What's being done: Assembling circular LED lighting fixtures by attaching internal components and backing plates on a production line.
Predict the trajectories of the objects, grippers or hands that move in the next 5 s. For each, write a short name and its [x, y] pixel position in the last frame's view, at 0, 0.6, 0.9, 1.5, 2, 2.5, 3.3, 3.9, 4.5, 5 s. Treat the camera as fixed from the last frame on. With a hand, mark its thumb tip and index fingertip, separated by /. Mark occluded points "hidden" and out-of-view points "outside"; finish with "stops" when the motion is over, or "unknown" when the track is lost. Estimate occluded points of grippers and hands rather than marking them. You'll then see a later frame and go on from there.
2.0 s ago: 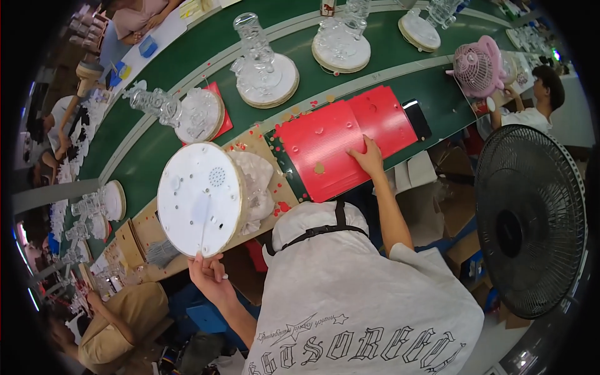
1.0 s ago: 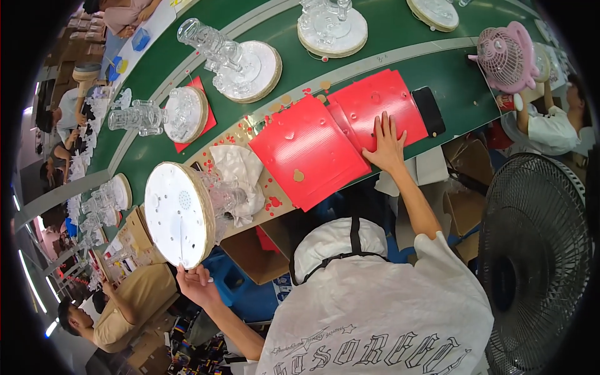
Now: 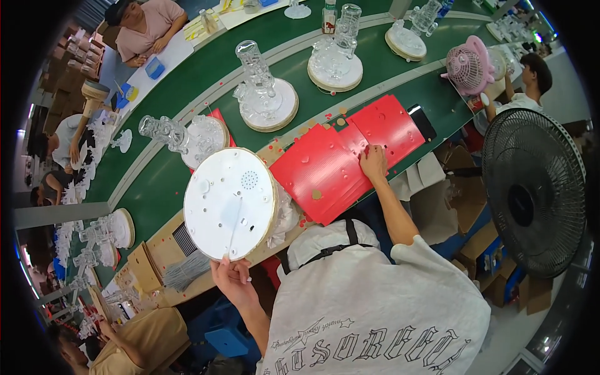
red and brown punched backing card: [389, 128] [389, 128] [389, 128] [389, 128] [387, 130] [401, 128] [396, 133] [398, 129] [403, 128] [393, 117]
left hand: [220, 256]/[223, 245] [219, 260]/[223, 249] [215, 260]/[220, 251] [211, 257]/[218, 252] [207, 257]/[216, 252] [206, 255]/[215, 252] [208, 253]/[215, 251] [217, 251]/[221, 251] [220, 248]/[225, 249] [223, 247]/[227, 248]
right hand: [359, 149]/[367, 149] [271, 178]/[266, 160] [279, 192]/[268, 171] [322, 134]/[334, 116] [389, 144]/[416, 147] [412, 136]/[414, 144] [414, 145]/[415, 147] [423, 140]/[433, 137] [436, 140]/[439, 138] [431, 120]/[427, 120]

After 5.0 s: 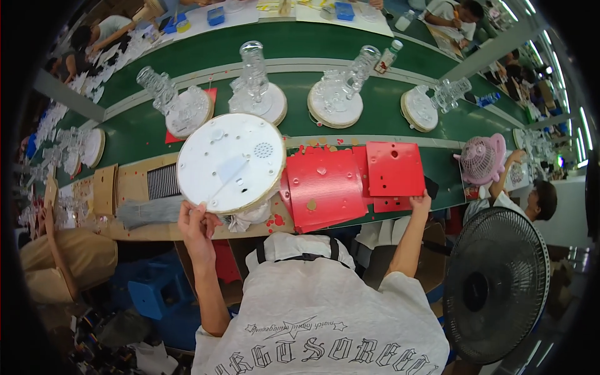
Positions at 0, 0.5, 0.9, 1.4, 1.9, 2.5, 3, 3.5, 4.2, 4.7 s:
clear figurine lamp with round white base: [232, 164] [215, 171] [196, 207] hidden hidden hidden hidden hidden hidden hidden
red and brown punched backing card: [395, 170] [238, 121] [213, 172] [228, 186] [234, 190] [242, 192] [243, 197] [254, 196] [275, 186] [263, 198]
left hand: [199, 201]/[201, 205] [212, 208]/[210, 213] [186, 219]/[204, 227] [192, 228]/[214, 209] [212, 232]/[217, 217] [215, 220]/[207, 200] [226, 208]/[206, 165] [231, 192]/[220, 159] [273, 204]/[277, 175] [288, 209]/[289, 173]
right hand: [426, 188]/[422, 185] [260, 207]/[249, 193] [245, 242]/[228, 221] [245, 249]/[234, 232] [256, 246]/[246, 228] [262, 237]/[263, 221] [301, 197]/[301, 169] [310, 179]/[304, 155] [353, 167]/[345, 150] [319, 206]/[320, 195]

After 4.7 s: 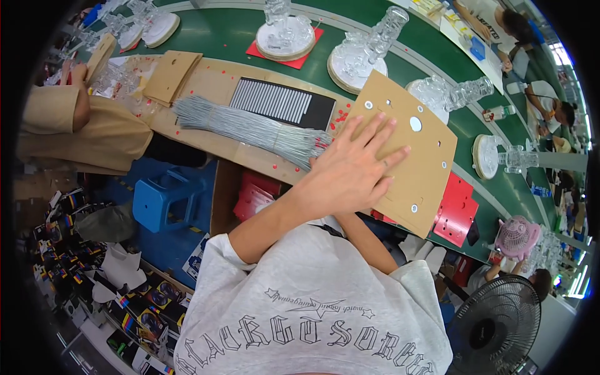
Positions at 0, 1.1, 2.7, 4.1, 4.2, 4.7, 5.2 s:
red and brown punched backing card: [403, 155] [403, 164] [409, 166] [415, 180] [428, 188] [436, 189] [441, 192]
thin silver twist-tie wire: hidden hidden [491, 245] [429, 226] [427, 224] [472, 236] [471, 232]
left hand: [387, 178]/[406, 146] [376, 229]/[416, 211] [386, 235]/[421, 218] [402, 226]/[405, 219] [396, 221]/[398, 213] [396, 210]/[401, 151] unknown
right hand: [386, 192]/[388, 182] [527, 280]/[532, 266] [438, 239]/[440, 214] [420, 256]/[443, 214] [424, 258]/[447, 215] [422, 229]/[422, 220] [430, 245]/[427, 221]

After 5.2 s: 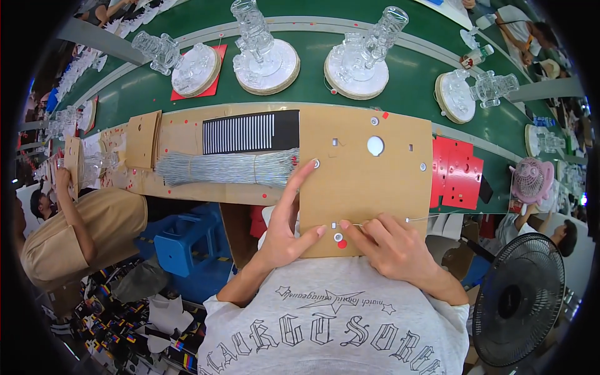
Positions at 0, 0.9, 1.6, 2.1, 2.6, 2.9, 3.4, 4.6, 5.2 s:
red and brown punched backing card: [363, 181] [380, 182] [387, 184] [390, 182] [396, 187] [397, 183] [393, 182] [404, 192] [411, 196]
thin silver twist-tie wire: [424, 218] [434, 222] [439, 221] [435, 220] [446, 224] [407, 220] [458, 216] [459, 226] [464, 228]
right hand: [369, 244]/[348, 222] [374, 239]/[364, 225] [383, 239]/[372, 224] [379, 234]/[376, 224] [387, 242]/[390, 233] [469, 222]/[466, 214] [520, 168]/[520, 154] [453, 187]/[445, 167] [456, 196]/[452, 175]

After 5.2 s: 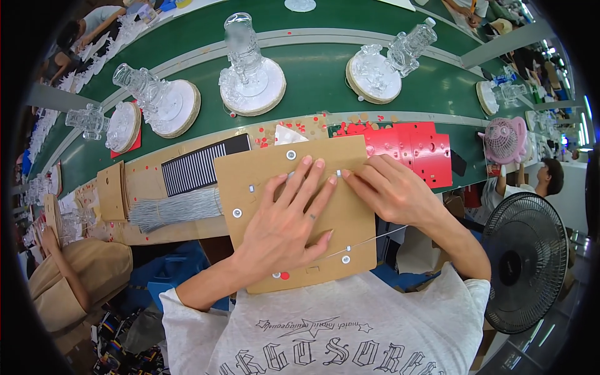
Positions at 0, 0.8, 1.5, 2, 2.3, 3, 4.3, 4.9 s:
red and brown punched backing card: [298, 211] [315, 214] [333, 210] [343, 208] [345, 207] [356, 204] [368, 191] [370, 187]
thin silver twist-tie wire: [386, 232] [383, 237] [409, 174] [385, 239] [388, 238] [397, 235] [406, 220] [416, 171]
left hand: [324, 232]/[329, 179] [333, 190]/[347, 164] [315, 185]/[314, 179] [280, 163]/[279, 134] [304, 183]/[284, 121] [315, 179]/[305, 127] [328, 175]/[311, 119] [320, 158]/[328, 145]
right hand: [369, 194]/[350, 172] [387, 189]/[374, 168] [364, 208]/[373, 191] [341, 175]/[335, 166] [345, 176]/[331, 168] [364, 190]/[337, 170] [365, 173]/[351, 159] [410, 174]/[417, 154]

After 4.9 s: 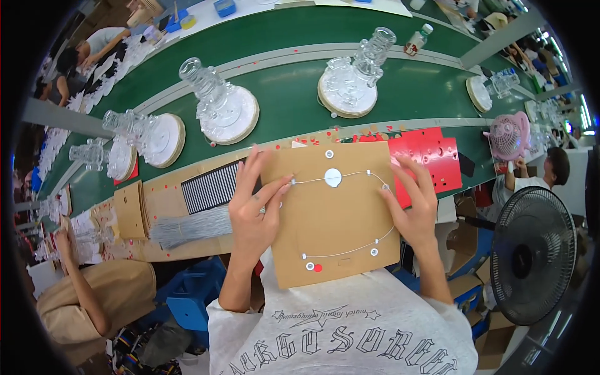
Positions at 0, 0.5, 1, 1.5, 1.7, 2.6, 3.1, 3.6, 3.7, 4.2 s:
clear figurine lamp with round white base: hidden hidden hidden hidden hidden [355, 132] [261, 85] [251, 85] [245, 82] [402, 199]
red and brown punched backing card: [333, 214] [338, 203] [340, 201] [343, 194] [350, 184] [329, 79] [236, 111] [233, 113] [224, 114] [375, 129]
thin silver twist-tie wire: [386, 192] [388, 193] [389, 189] [380, 174] [366, 144] [350, 47] hidden hidden hidden [419, 102]
clear figurine lamp with round white base: [223, 105] [223, 105] [223, 105] [223, 105] [223, 105] [180, 105] [146, 276] [213, 301] [206, 300] [168, 143]
left hand: [280, 186]/[284, 173] [279, 183]/[278, 186] [271, 169]/[284, 185] [273, 156]/[290, 175] [252, 158]/[282, 174] [143, 120]/[125, 121] outside outside outside [138, 122]/[122, 127]
right hand: [383, 195]/[388, 173] [375, 232]/[394, 197] [382, 232]/[390, 204] [377, 181]/[369, 173] [370, 170]/[358, 164] [356, 146]/[366, 130] [272, 70]/[265, 65] [228, 62]/[230, 62] [241, 57]/[242, 54] [425, 164]/[426, 154]

